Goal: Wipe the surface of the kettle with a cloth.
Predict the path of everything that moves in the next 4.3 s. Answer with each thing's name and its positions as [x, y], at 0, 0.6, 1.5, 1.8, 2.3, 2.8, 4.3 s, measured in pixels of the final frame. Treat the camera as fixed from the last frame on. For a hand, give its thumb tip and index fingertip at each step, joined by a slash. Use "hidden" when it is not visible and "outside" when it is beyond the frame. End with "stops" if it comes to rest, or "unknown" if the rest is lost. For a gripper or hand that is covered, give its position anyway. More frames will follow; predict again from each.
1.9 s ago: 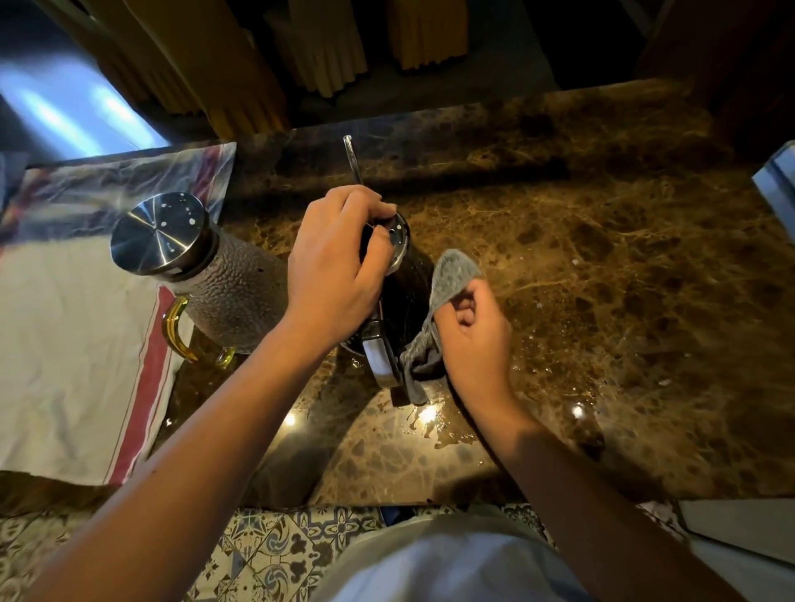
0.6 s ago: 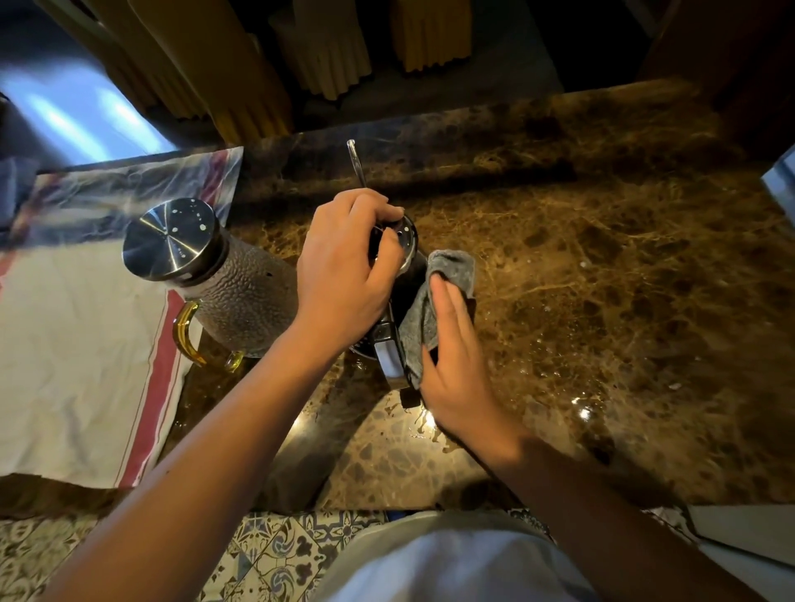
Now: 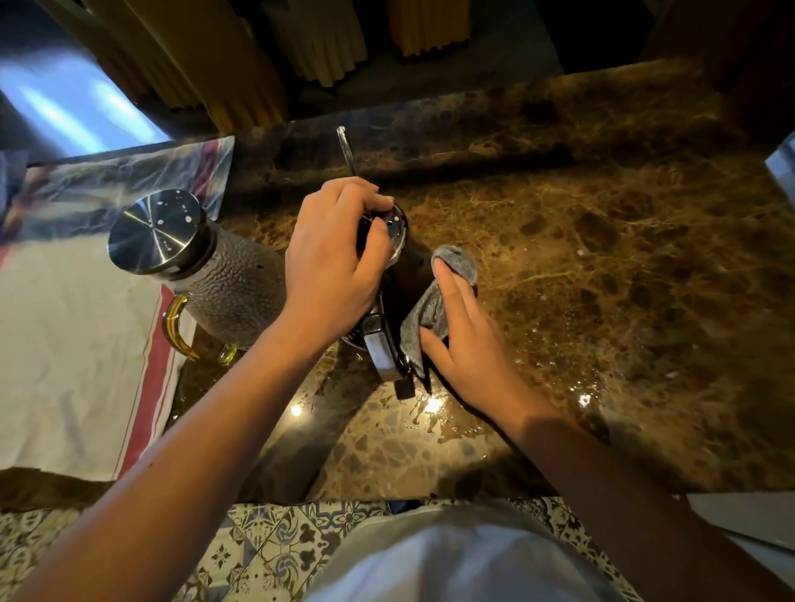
black gooseneck kettle: [386, 282] [387, 281] [386, 296] [388, 292] [385, 296] stops
small gray cloth: [434, 304] [432, 290] [425, 246] [460, 289] [430, 239] [449, 284] [430, 312]
left hand: [376, 218]/[381, 205] [376, 218]/[383, 206] [384, 235]/[391, 221] stops
right hand: [418, 324]/[437, 257] [409, 307]/[434, 233] [428, 251]/[412, 228] [452, 291]/[452, 274] [437, 267]/[425, 241] [427, 318]/[447, 280] [439, 279]/[429, 257]

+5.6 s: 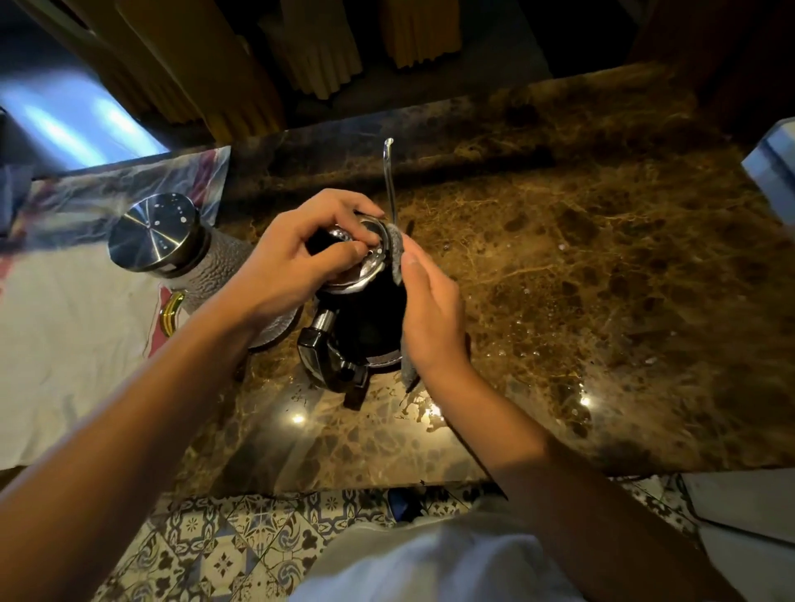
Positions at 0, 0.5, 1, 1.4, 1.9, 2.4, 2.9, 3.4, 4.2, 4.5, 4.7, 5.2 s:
black gooseneck kettle: [365, 295] [362, 297] [370, 297] [382, 292] [390, 289] [397, 282] [393, 281] [394, 280] [395, 283] [402, 283] stops
small gray cloth: [401, 279] [399, 278] [438, 333] [438, 331] [454, 354] [456, 326] [439, 288] [430, 283] [453, 305] [471, 322] [479, 265] [453, 337]
left hand: [361, 249]/[371, 241] [370, 239]/[368, 222] [397, 282]/[382, 228] [397, 277]/[406, 249] [394, 243]/[386, 206] [408, 245]/[403, 205] [407, 247]/[402, 205] [399, 228]/[401, 203] stops
right hand: [408, 256]/[393, 232] [409, 279]/[400, 243] [443, 304]/[446, 289] [451, 275]/[446, 276] [461, 319]/[452, 291] [464, 318]/[445, 272] [447, 260]/[441, 239] [443, 254]/[433, 232] [464, 284]/[456, 270] [480, 285]/[468, 277] [486, 248]/[483, 235] [453, 320]/[463, 319]

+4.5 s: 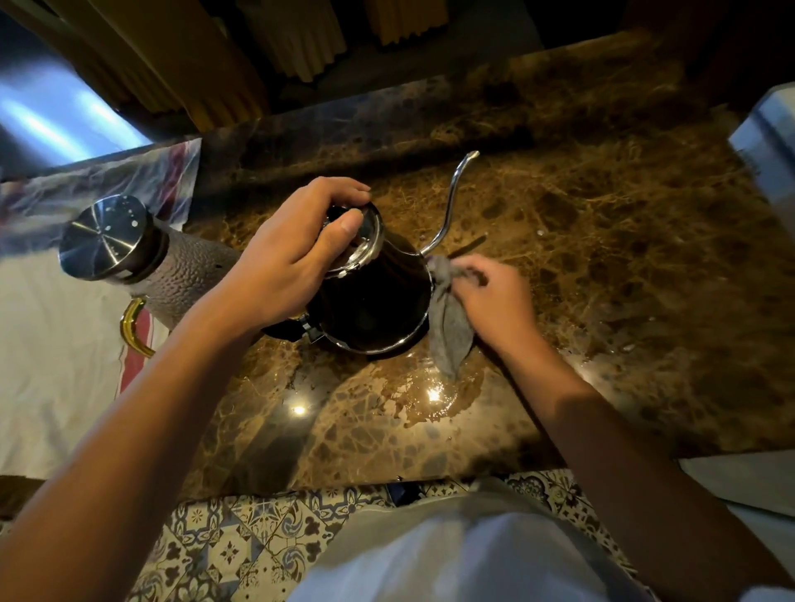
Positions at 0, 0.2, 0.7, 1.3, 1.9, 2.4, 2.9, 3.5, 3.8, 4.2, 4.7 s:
black gooseneck kettle: [368, 281] [371, 280] [367, 281] [364, 281] [361, 280] [358, 278] [360, 292] [378, 282] [389, 261] [384, 276] [373, 277]
small gray cloth: [448, 315] [454, 256] [429, 331] [444, 290] [439, 346] [364, 402] [493, 287] [468, 293] [439, 328] [390, 360] [404, 268]
left hand: [355, 217]/[365, 198] [360, 223]/[363, 197] [357, 221]/[362, 196] [358, 224]/[363, 198] [359, 221]/[362, 194] [355, 219]/[363, 193] [362, 230]/[382, 217] [386, 233]/[403, 201] [358, 206]/[389, 170] [403, 232]/[404, 196] [373, 214]/[390, 191]
right hand: [457, 276]/[444, 269] [461, 238]/[458, 225] [429, 313]/[439, 312] [442, 262]/[435, 252] [428, 322]/[433, 313] [352, 372]/[359, 365] [508, 266]/[508, 243] [487, 274]/[478, 272] [446, 337]/[445, 325] [389, 395]/[371, 352] [407, 243]/[415, 228]

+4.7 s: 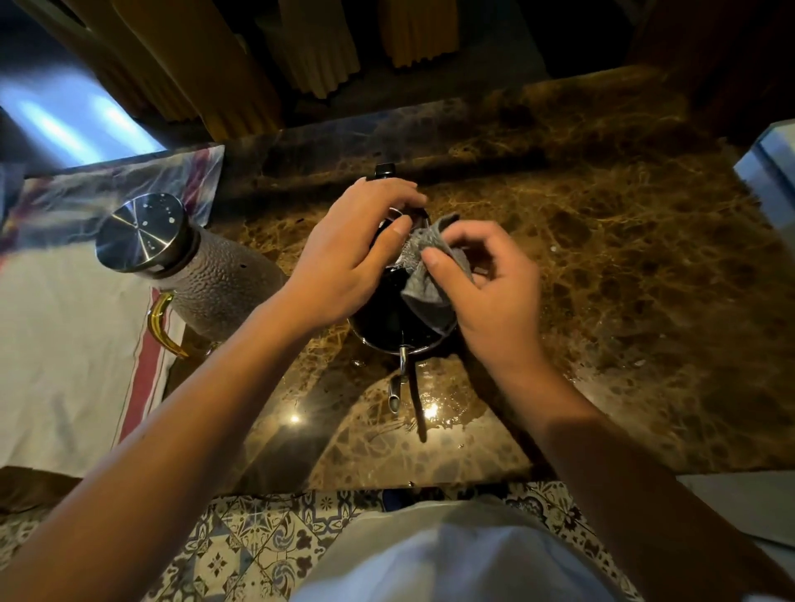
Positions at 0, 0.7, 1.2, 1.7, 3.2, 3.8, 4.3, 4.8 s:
small gray cloth: [430, 273] [429, 293] [439, 342] [464, 320] [512, 234] [446, 229] [447, 333] [441, 351]
right hand: [434, 250]/[443, 236] [439, 276]/[441, 266] [432, 364]/[426, 350] [470, 330]/[460, 319] [541, 230]/[544, 210] [450, 244]/[449, 222] [438, 346]/[449, 340] [441, 351]/[447, 342]

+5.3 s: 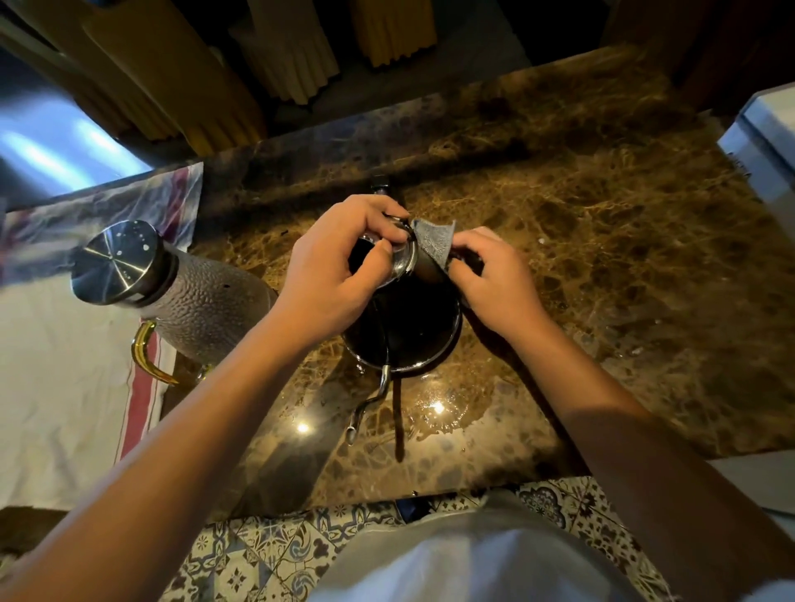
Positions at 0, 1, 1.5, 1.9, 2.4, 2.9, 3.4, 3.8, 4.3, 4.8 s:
small gray cloth: [435, 243] [421, 375] [454, 351] [443, 367] [456, 331] [458, 313] [457, 307] [431, 251] [450, 272] [439, 256]
left hand: [384, 241]/[399, 230] [380, 232]/[390, 227] [383, 260]/[391, 259] [387, 252]/[388, 235] [390, 242]/[394, 235] [393, 245]/[398, 237] [390, 246]/[395, 239] [389, 246]/[391, 239] [390, 246]/[391, 238] [388, 246]/[393, 212]
right hand: [452, 262]/[440, 251] [420, 371]/[427, 373] [462, 343]/[465, 326] [445, 351]/[461, 328] [457, 314]/[459, 315] [458, 296]/[455, 290] [459, 287]/[448, 286] [425, 262]/[414, 260] [446, 283]/[444, 308] [447, 261]/[451, 294]

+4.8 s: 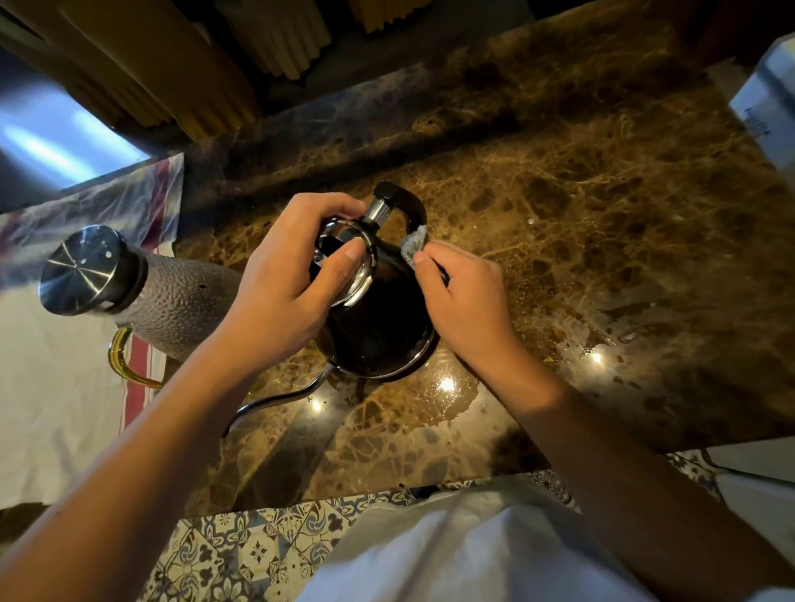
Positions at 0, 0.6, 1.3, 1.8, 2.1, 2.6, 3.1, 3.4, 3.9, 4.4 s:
black gooseneck kettle: [370, 300] [371, 300] [366, 303] [362, 305] [358, 308] [360, 308] [348, 317] [330, 324] [346, 317] [384, 282]
small gray cloth: [416, 247] [414, 252] [419, 262] [426, 325] [405, 255] [430, 320] [381, 386] [453, 295] [382, 214] [496, 247]
left hand: [353, 243]/[358, 206] [352, 242]/[357, 210] [352, 240]/[359, 206] [351, 238]/[359, 214] [334, 233]/[352, 196] [336, 235]/[360, 211] [346, 240]/[368, 220] [328, 259]/[318, 215] [338, 300]/[293, 213] [350, 220]/[347, 167]
right hand: [425, 252]/[430, 286] [423, 269]/[407, 276] [432, 267]/[413, 291] [417, 354]/[423, 309] [385, 299]/[397, 255] [431, 326]/[424, 315] [383, 401]/[383, 394] [455, 274]/[466, 248] [358, 179]/[361, 205] [480, 207]/[462, 216]

